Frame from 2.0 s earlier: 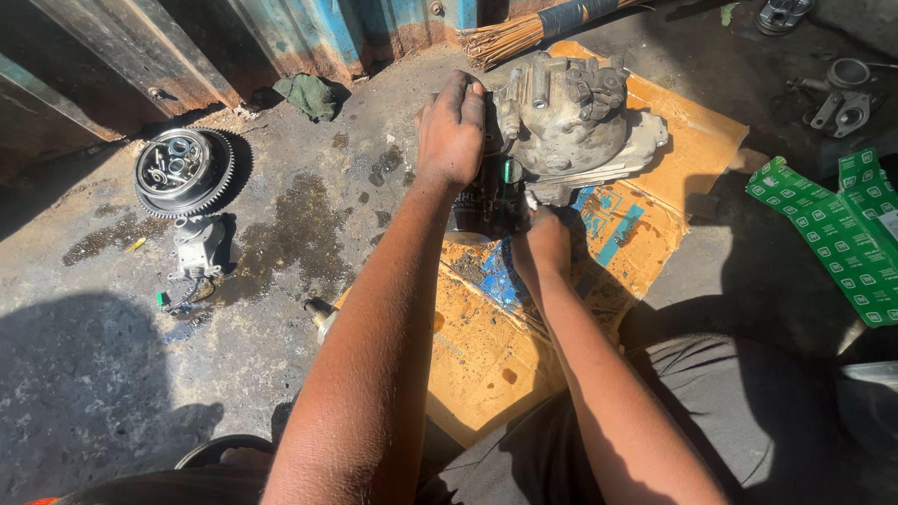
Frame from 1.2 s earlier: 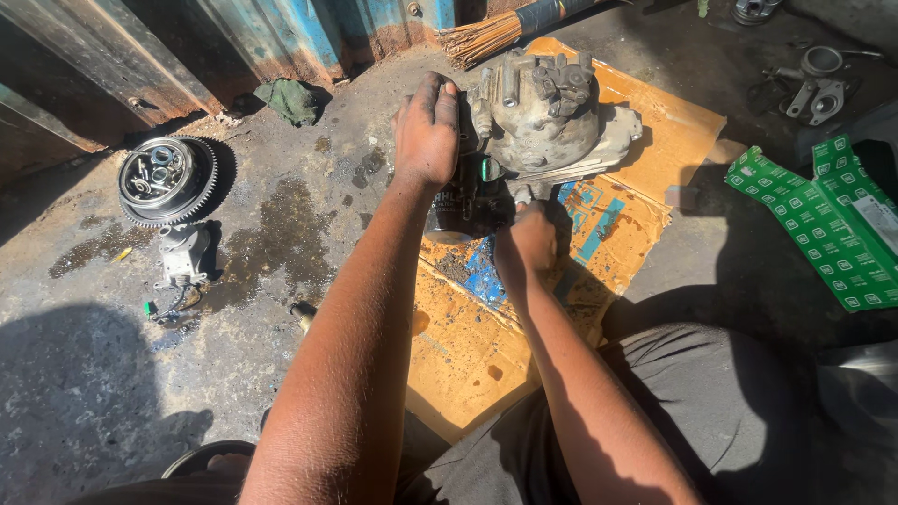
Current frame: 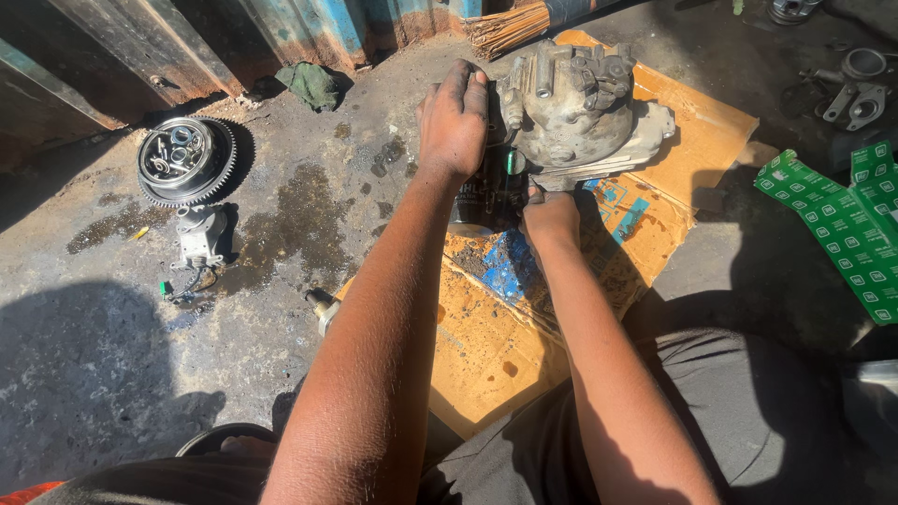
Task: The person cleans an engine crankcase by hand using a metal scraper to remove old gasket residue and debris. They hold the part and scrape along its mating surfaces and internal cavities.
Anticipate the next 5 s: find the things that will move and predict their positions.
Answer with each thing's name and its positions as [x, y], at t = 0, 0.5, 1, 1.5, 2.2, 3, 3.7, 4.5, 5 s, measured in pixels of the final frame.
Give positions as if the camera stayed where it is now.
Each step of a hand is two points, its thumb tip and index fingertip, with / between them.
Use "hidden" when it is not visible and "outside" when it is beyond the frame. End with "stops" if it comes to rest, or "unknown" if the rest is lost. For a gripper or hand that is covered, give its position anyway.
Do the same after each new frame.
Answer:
flat metal scraper: [535, 192] [548, 191] [540, 185] [551, 187] [544, 182] [576, 224] [624, 198] [681, 166] [572, 211]
left hand: [482, 79]/[470, 67] [480, 77]/[468, 66] [479, 76]/[463, 61] [478, 75]/[461, 62] [481, 78]/[477, 77] [480, 72]/[462, 57] [475, 86]/[470, 88] [477, 82]/[471, 80] [476, 77]/[462, 65]
right hand: [535, 189]/[536, 212] [547, 186]/[545, 206] [541, 189]/[548, 196] [544, 173]/[530, 200] [550, 173]/[537, 206] [557, 247]/[596, 229] [630, 152]/[631, 152] [671, 179]/[698, 157] [569, 234]/[574, 202]

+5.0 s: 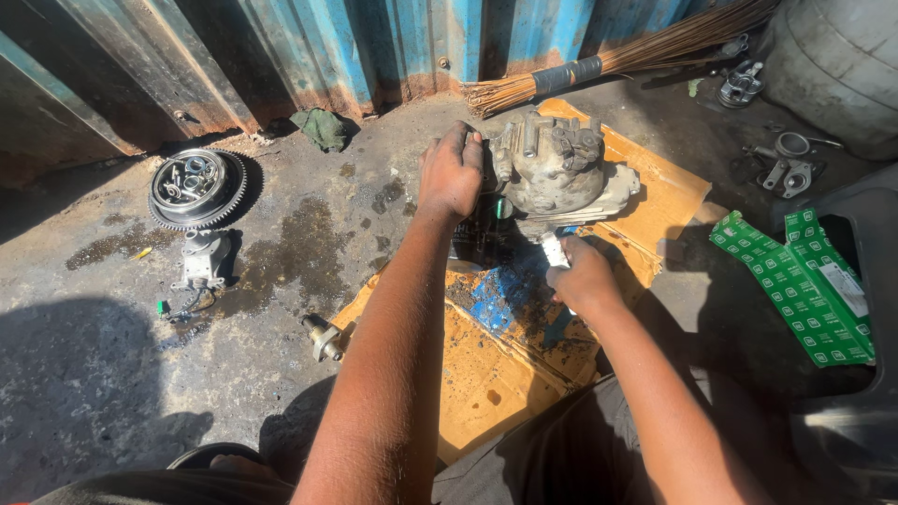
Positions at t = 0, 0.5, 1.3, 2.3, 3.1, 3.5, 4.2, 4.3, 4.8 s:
grey engine crankcase with black oil filter: [537, 182] [536, 174] [535, 177] [539, 176] [532, 223] [541, 198] [546, 219] [544, 226] [522, 227]
flat metal scraper: [554, 251] [517, 217] [517, 224] [538, 245] [663, 174] [711, 143] [690, 163] [670, 174] [628, 179]
left hand: [476, 133]/[464, 122] [478, 135]/[465, 122] [476, 139]/[468, 134] [477, 131]/[462, 119] [426, 207]/[439, 203] [450, 196]/[449, 177] [455, 198]/[453, 203] [453, 192]/[447, 207] [456, 175]/[440, 181]
right hand: [552, 271]/[556, 243] [538, 240]/[530, 230] [533, 234]/[529, 226] [537, 246]/[541, 255] [651, 170]/[630, 178] [695, 138]/[674, 157] [661, 158]/[652, 164] [639, 171]/[630, 175] [604, 179]/[602, 179]

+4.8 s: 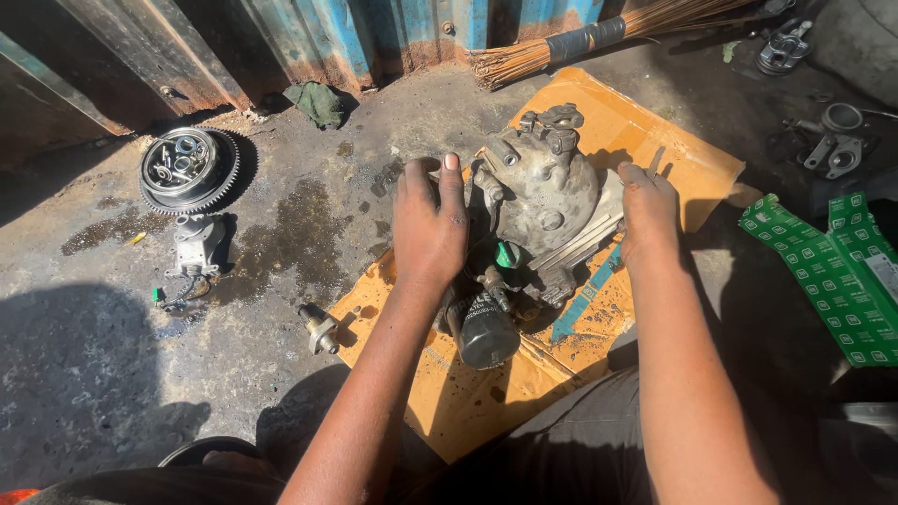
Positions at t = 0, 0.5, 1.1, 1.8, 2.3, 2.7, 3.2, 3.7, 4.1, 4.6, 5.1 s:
flat metal scraper: [655, 163] [652, 165] [629, 182] [536, 236] [530, 231] [549, 220] [523, 241] [525, 222] [545, 230] [519, 243] [543, 206]
left hand: [454, 163]/[438, 167] [495, 300]/[433, 258] [495, 231]/[448, 194] [470, 204]/[457, 189] [467, 204]/[457, 193] [466, 204]/[456, 193] [466, 204]/[458, 194] stops
right hand: [627, 163]/[625, 161] [625, 160]/[623, 160] [625, 196]/[647, 181] [546, 243]/[534, 231] [543, 232]/[538, 225] [550, 220]/[552, 225] [538, 237]/[561, 236] [522, 221]/[544, 228] [533, 223]/[554, 230] [535, 236]/[563, 241] [541, 204]/[552, 216]

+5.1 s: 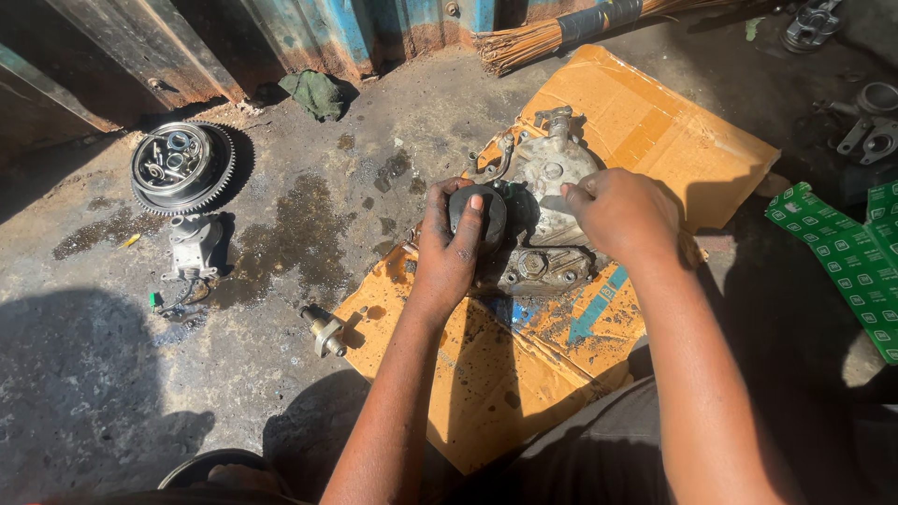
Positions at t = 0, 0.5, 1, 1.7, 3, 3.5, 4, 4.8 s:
flat metal scraper: [557, 203] [560, 196] [562, 189] [564, 189] [546, 223] [530, 243] [527, 243] [549, 247]
right hand: [555, 201]/[566, 213] [558, 225]/[576, 232] [546, 178]/[547, 211] [563, 189]/[573, 220] [551, 218]/[581, 215] [537, 245]/[553, 241] [534, 252]/[560, 244] [582, 249]/[568, 240]

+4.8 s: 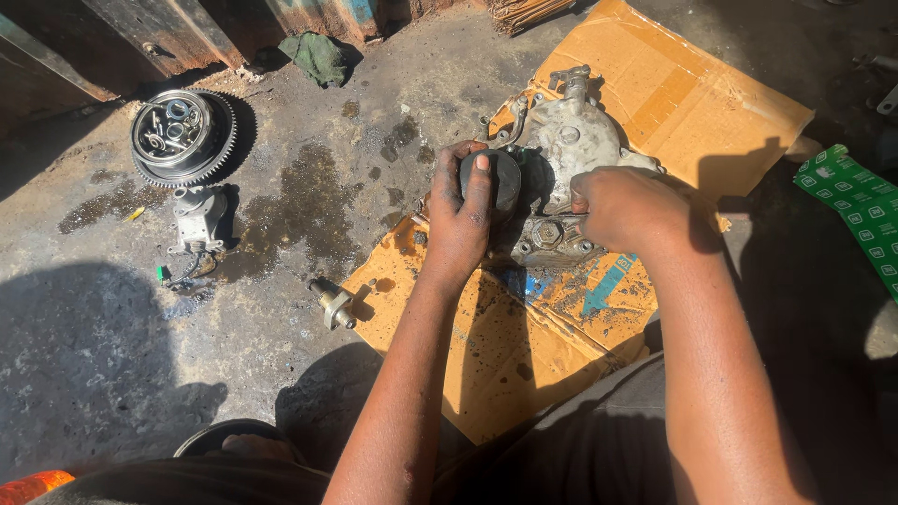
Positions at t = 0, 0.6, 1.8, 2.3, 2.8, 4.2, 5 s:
flat metal scraper: [565, 215] [565, 211] [549, 200] [550, 210] [566, 217] [556, 203] [623, 186]
right hand: [601, 217]/[586, 207] [571, 217]/[570, 202] [558, 189]/[559, 186] [574, 207]/[544, 190] [593, 224]/[577, 212] [555, 201]/[559, 204] [618, 168]/[633, 160]

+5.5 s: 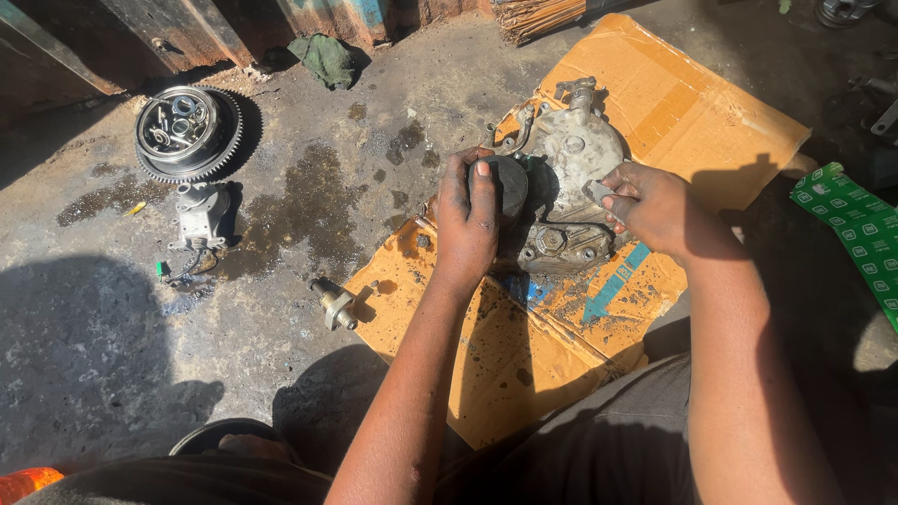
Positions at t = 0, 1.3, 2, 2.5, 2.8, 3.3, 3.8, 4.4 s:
flat metal scraper: [599, 192] hidden [596, 179] [587, 158] [595, 161] [576, 176] [567, 180] [564, 168]
right hand: [604, 201]/[605, 188] [724, 175]/[744, 161] [599, 178]/[602, 159] [587, 174]/[591, 168] [592, 168]/[593, 162] [587, 167]/[583, 167] [599, 178]/[585, 173] [589, 161]/[579, 164]

